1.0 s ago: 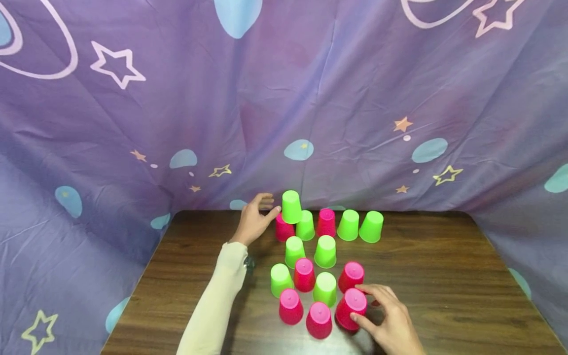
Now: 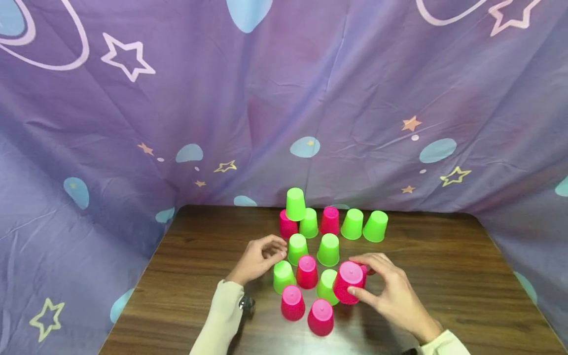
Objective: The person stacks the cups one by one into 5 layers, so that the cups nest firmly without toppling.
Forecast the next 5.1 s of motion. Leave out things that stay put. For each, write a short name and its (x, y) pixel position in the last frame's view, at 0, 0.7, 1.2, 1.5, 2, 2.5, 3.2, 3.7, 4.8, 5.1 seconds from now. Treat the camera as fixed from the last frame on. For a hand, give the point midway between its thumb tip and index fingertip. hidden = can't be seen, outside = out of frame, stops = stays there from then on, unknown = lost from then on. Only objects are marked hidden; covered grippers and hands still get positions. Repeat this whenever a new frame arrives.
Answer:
pink plastic cup: (349, 282) (344, 248) (332, 224) (326, 213) (323, 205) (323, 205) (333, 205) stops
green plastic cup: (284, 276) (284, 276) (284, 276) (284, 276) (284, 276) (283, 277) (281, 257) (294, 244) (336, 207) (341, 199)
left hand: (294, 248) (293, 266) (292, 268) (292, 268) (292, 268) (290, 268) (289, 247) (300, 234) (343, 197) (348, 190)
right hand: (354, 272) (345, 237) (336, 214) (328, 204) (329, 196) (329, 195) (346, 199) (359, 219) (364, 264) (362, 268)

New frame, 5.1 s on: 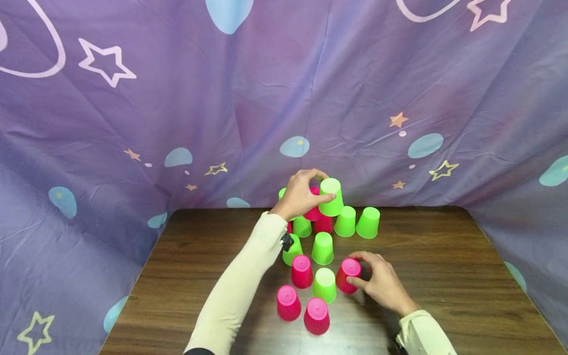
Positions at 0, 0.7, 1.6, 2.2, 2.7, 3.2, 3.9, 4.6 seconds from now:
pink plastic cup: (348, 275) (348, 275) (348, 275) (348, 275) (347, 277) (349, 263) (355, 232) (361, 207)
left hand: (338, 188) (345, 190) (343, 191) (342, 189) (335, 181) (327, 211) (311, 258) (310, 265)
right hand: (355, 265) (354, 268) (354, 267) (354, 268) (353, 265) (357, 251) (363, 222) (368, 198)

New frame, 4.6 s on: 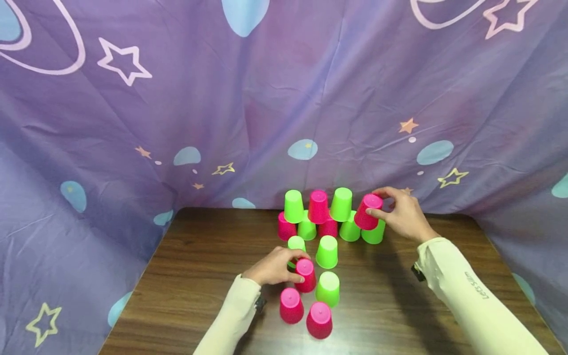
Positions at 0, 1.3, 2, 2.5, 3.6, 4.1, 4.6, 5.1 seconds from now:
pink plastic cup: (305, 275) (299, 259) (297, 236) (299, 216) (302, 185) stops
left hand: (315, 268) (306, 252) (305, 229) (307, 210) (309, 176) (312, 175) (313, 175) (306, 179)
right hand: (376, 202) (377, 196) (385, 199) (372, 218) (333, 277) stops

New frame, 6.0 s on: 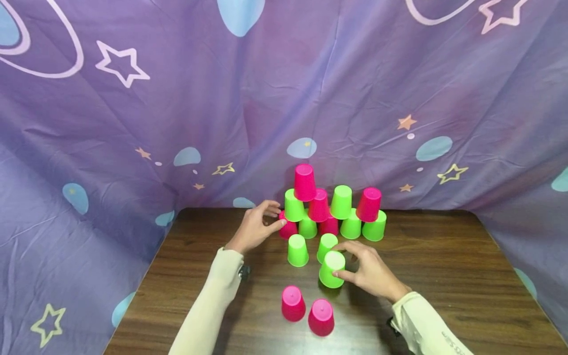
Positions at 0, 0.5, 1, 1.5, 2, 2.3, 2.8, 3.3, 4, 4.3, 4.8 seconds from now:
green plastic cup: (333, 269) (333, 248) (339, 221) (337, 195) (334, 183) (333, 182) (334, 181) (341, 180) stops
pink plastic cup: (293, 304) (293, 304) (293, 304) (293, 304) (293, 305) (293, 306) (292, 306) (290, 299) (292, 267) (298, 253) (323, 223)
left hand: (292, 213) (299, 250) (299, 275) (302, 289) (301, 296) (301, 298) (300, 297) (297, 288) (300, 258) (306, 244) (330, 215)
right hand: (339, 259) (341, 238) (346, 212) (344, 185) (340, 173) (340, 171) (339, 170) (349, 168) (360, 200) (358, 238) (337, 292)

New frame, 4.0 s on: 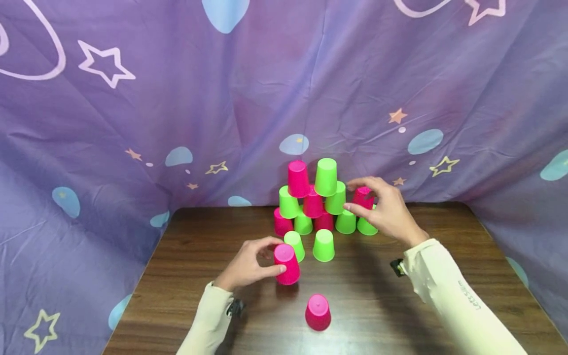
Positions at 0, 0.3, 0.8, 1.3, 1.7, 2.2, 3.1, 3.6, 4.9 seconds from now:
pink plastic cup: (287, 264) (292, 249) (317, 219) (327, 203) (341, 197) (350, 187) (357, 172) (350, 175) (350, 175)
left hand: (295, 255) (300, 241) (324, 211) (335, 195) (349, 189) (360, 179) (363, 165) (359, 168) (360, 160)
right hand: (353, 196) (352, 233) (331, 287) (323, 301) stops

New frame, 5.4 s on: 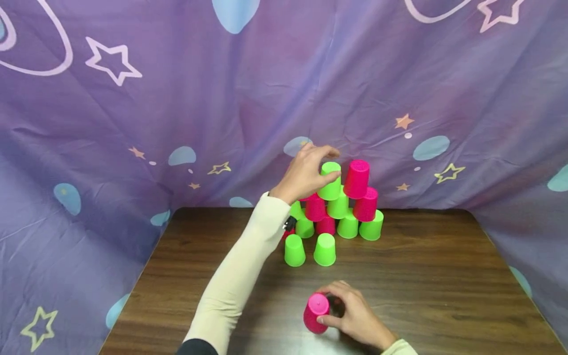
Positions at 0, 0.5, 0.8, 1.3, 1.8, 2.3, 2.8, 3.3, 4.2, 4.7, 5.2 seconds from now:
pink plastic cup: (317, 314) (317, 299) (317, 290) (319, 276) (318, 257) (320, 240) (325, 218) (324, 200) (348, 158) (350, 153) (349, 153)
left hand: (346, 165) (311, 206) (303, 224) (298, 235) (301, 241) (301, 243) (301, 244) (303, 244) (302, 245) (300, 240) (301, 231)
right hand: (323, 303) (324, 289) (324, 280) (326, 267) (324, 250) (326, 231) (332, 210) (332, 192) (356, 148) (358, 140) (358, 140)

